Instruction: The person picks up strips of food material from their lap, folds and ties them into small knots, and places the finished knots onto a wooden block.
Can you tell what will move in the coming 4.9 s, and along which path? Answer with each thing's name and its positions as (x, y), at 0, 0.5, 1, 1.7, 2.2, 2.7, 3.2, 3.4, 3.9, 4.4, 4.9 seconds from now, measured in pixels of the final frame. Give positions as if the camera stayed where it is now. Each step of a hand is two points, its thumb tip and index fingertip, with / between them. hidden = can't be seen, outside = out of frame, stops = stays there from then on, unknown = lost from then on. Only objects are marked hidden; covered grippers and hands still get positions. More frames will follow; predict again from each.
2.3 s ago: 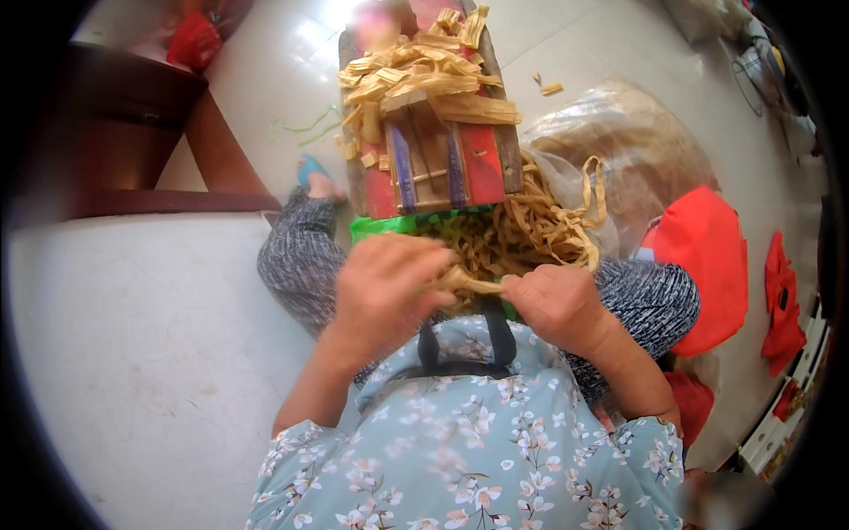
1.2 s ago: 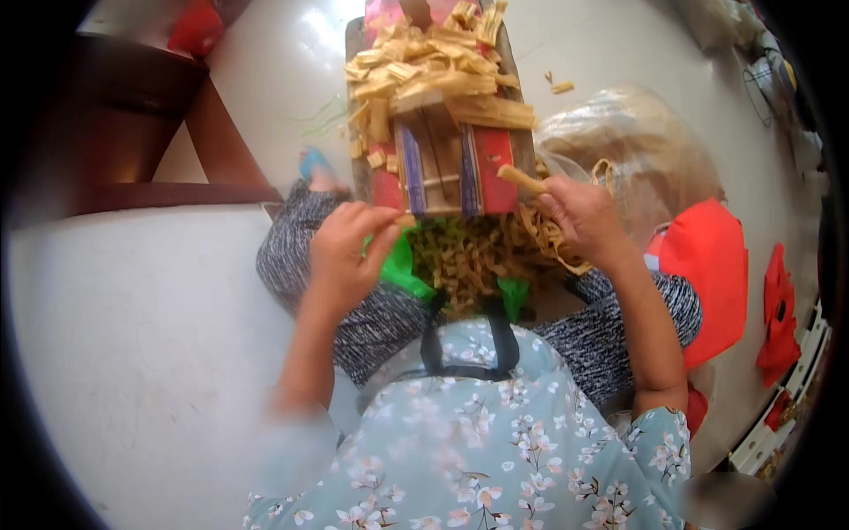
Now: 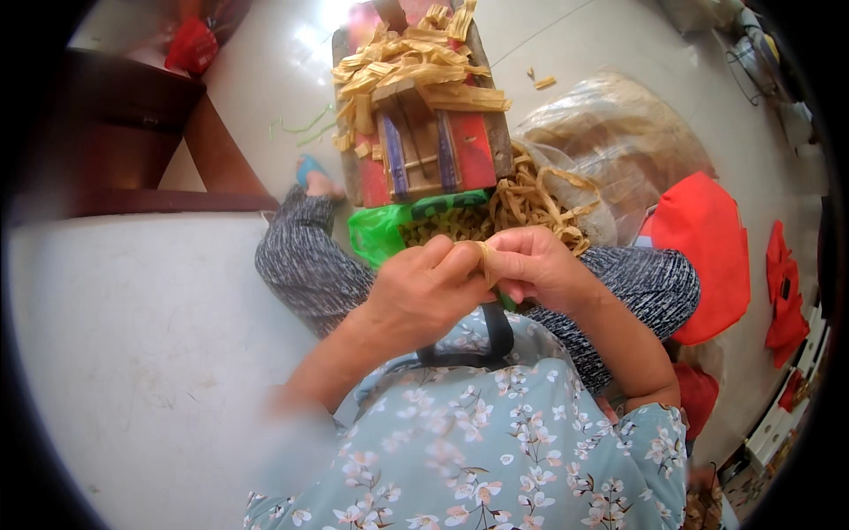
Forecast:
long tan tofu skin strip: (484, 261) (476, 247) (477, 240) (465, 255) (477, 298) (436, 154) (490, 193) (439, 256) (434, 248) (467, 241) (483, 236)
left hand: (471, 293)/(474, 283) (445, 248)/(451, 239) (464, 271)/(462, 262) (420, 240)/(426, 247) (445, 302)/(448, 294) (393, 172)/(392, 157) (370, 197)/(372, 184) (430, 229)/(441, 250) (439, 312)/(438, 288) (470, 275)/(469, 271) (464, 274)/(465, 262)
right hand: (488, 257)/(483, 272) (492, 256)/(489, 249) (484, 244)/(474, 216) (509, 261)/(501, 244) (506, 306)/(509, 300) (491, 155)/(482, 150) (522, 189)/(511, 177) (480, 231)/(464, 213) (476, 277)/(470, 274) (483, 254)/(482, 266) (487, 246)/(478, 219)

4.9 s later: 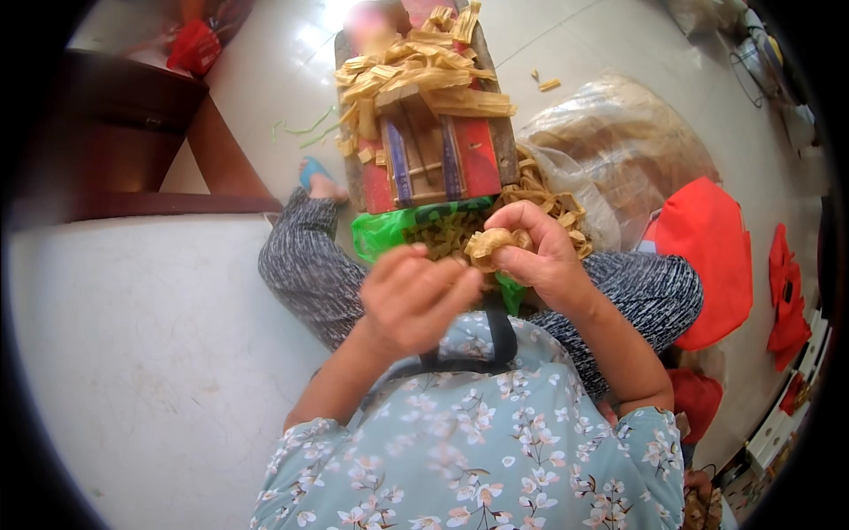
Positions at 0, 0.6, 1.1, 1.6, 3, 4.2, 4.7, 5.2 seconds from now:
long tan tofu skin strip: (488, 244) (469, 258) (474, 274) (461, 236) (442, 252) (514, 275) (497, 277) (469, 266)
left hand: (469, 282)/(470, 271) (431, 246)/(431, 254) (455, 275)/(457, 257) (420, 247)/(423, 233) (456, 297)/(448, 269) (487, 274)/(496, 264) (485, 292)/(474, 280) (423, 249)/(428, 255)
right hand: (492, 254)/(483, 226) (507, 264)/(490, 229) (495, 281)/(490, 272) (506, 240)/(503, 237) (459, 274)/(450, 275) (528, 280)/(522, 268) (503, 275)/(489, 251) (509, 279)/(502, 263)

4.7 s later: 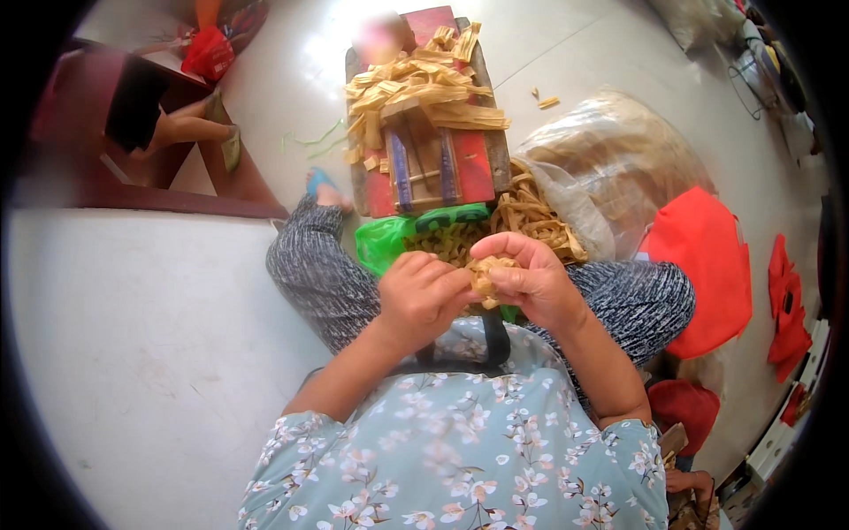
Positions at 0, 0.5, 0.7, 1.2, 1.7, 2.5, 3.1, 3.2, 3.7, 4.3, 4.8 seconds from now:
long tan tofu skin strip: (488, 276) (462, 266) (468, 269) (473, 298) (431, 150) (447, 245) (483, 259) (473, 243) (481, 253) (460, 257) (470, 274)
left hand: (477, 290)/(467, 279) (420, 249)/(424, 256) (418, 252)/(418, 237) (439, 299)/(443, 290) (390, 161)/(389, 153) (375, 251)/(388, 286) (469, 293)/(471, 286) (474, 285)/(475, 281) (456, 270)/(460, 259) (429, 247)/(427, 254) (465, 285)/(469, 258)
right hand: (493, 273)/(480, 252) (500, 279)/(493, 264) (501, 286)/(506, 283) (495, 303)/(502, 297) (465, 142)/(476, 148) (489, 232)/(495, 222) (479, 271)/(480, 286) (489, 255)/(485, 264) (488, 258)/(479, 243) (486, 260)/(476, 229) (480, 284)/(478, 264)

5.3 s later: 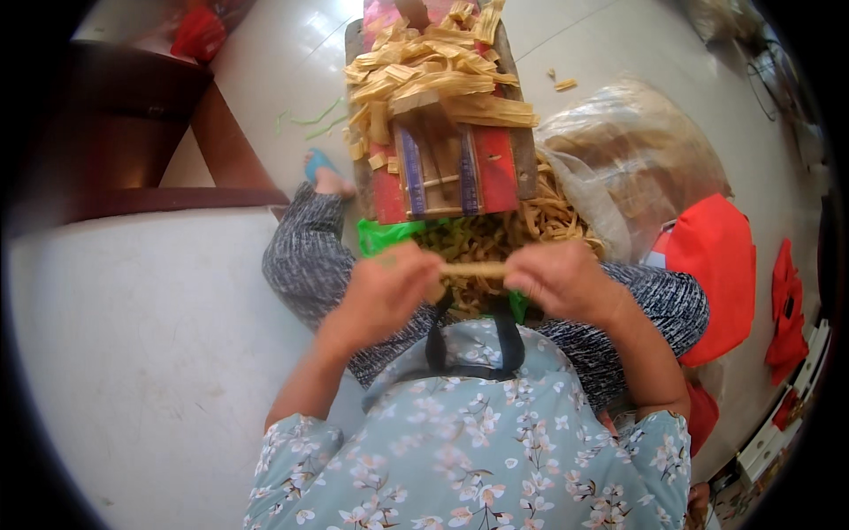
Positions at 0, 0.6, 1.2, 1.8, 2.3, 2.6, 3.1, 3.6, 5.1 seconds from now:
long tan tofu skin strip: (474, 269) (515, 170) (481, 277) (502, 266) (533, 302) (552, 299) (550, 303) (577, 330) (587, 335)
left hand: (431, 275)/(437, 266) (384, 204)/(390, 198) (416, 286)/(408, 313) (492, 299)/(485, 294) (518, 293)/(511, 298) (504, 301)/(489, 303) (513, 359)/(531, 328) (552, 348)/(564, 345) (563, 343)/(576, 337)
right hand: (510, 280)/(515, 273) (534, 180)/(531, 183) (521, 268)/(537, 263) (492, 307)/(498, 302) (565, 308)/(577, 304) (602, 305)/(610, 300) (565, 304)/(563, 299) (575, 355)/(550, 364) (748, 328)/(758, 323)

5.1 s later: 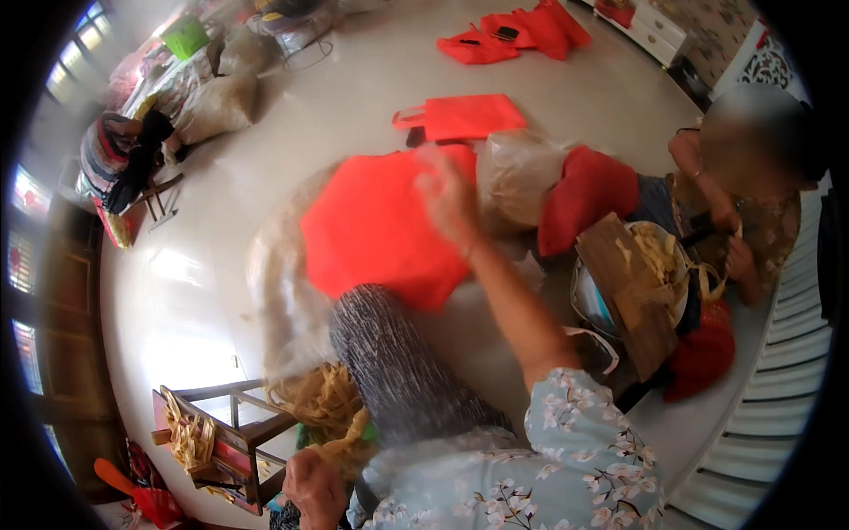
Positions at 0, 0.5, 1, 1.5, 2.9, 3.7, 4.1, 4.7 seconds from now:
long tan tofu skin strip: (342, 443) (292, 472) (284, 490) (291, 486) (296, 479) (292, 474) (299, 490) (312, 489)
left hand: (333, 468)/(329, 459) (309, 485)/(303, 478) (298, 496)/(292, 492) (285, 495)/(282, 493) (296, 495)/(279, 489) (295, 485)/(289, 476) (302, 496)/(292, 485) (319, 503)/(301, 494)
right hand: (421, 185)/(422, 163) (300, 479)/(311, 484) (287, 487)/(298, 489) (297, 481)/(294, 478) (314, 465)/(303, 470) (316, 473)/(305, 467) (323, 494)/(312, 493) (315, 489)/(322, 489)

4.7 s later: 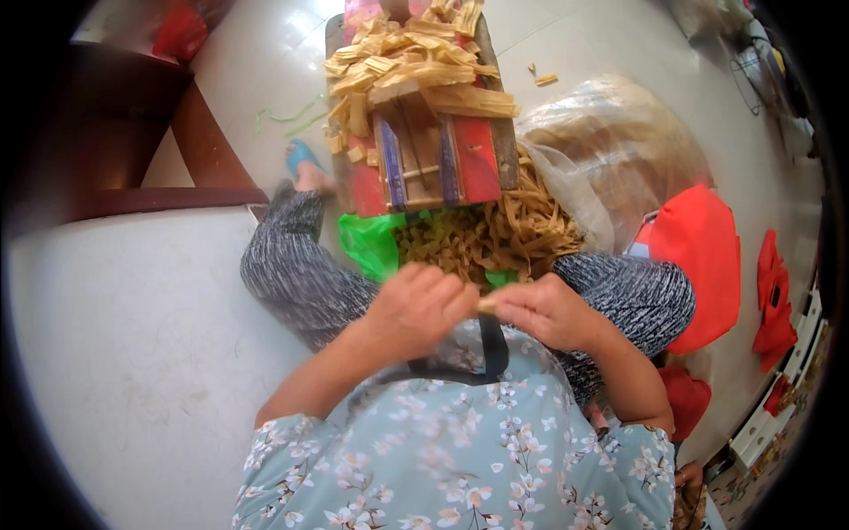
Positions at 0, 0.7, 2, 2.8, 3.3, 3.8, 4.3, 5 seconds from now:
long tan tofu skin strip: (486, 305) (430, 136) (476, 283) (478, 275) (464, 278) (460, 270) (467, 270) (448, 212)
left hand: (460, 316)/(470, 293) (382, 154)/(382, 144) (460, 321)/(466, 315) (458, 301)/(456, 292) (419, 269)/(428, 270) (445, 278)/(445, 257) (441, 292)/(445, 259) (400, 217)/(404, 200)
right hand: (499, 315)/(489, 315) (488, 141)/(479, 133) (485, 322)/(473, 322) (480, 281)/(473, 259) (501, 288)/(493, 259) (488, 293)/(483, 283) (486, 300)/(490, 292) (485, 213)/(493, 213)

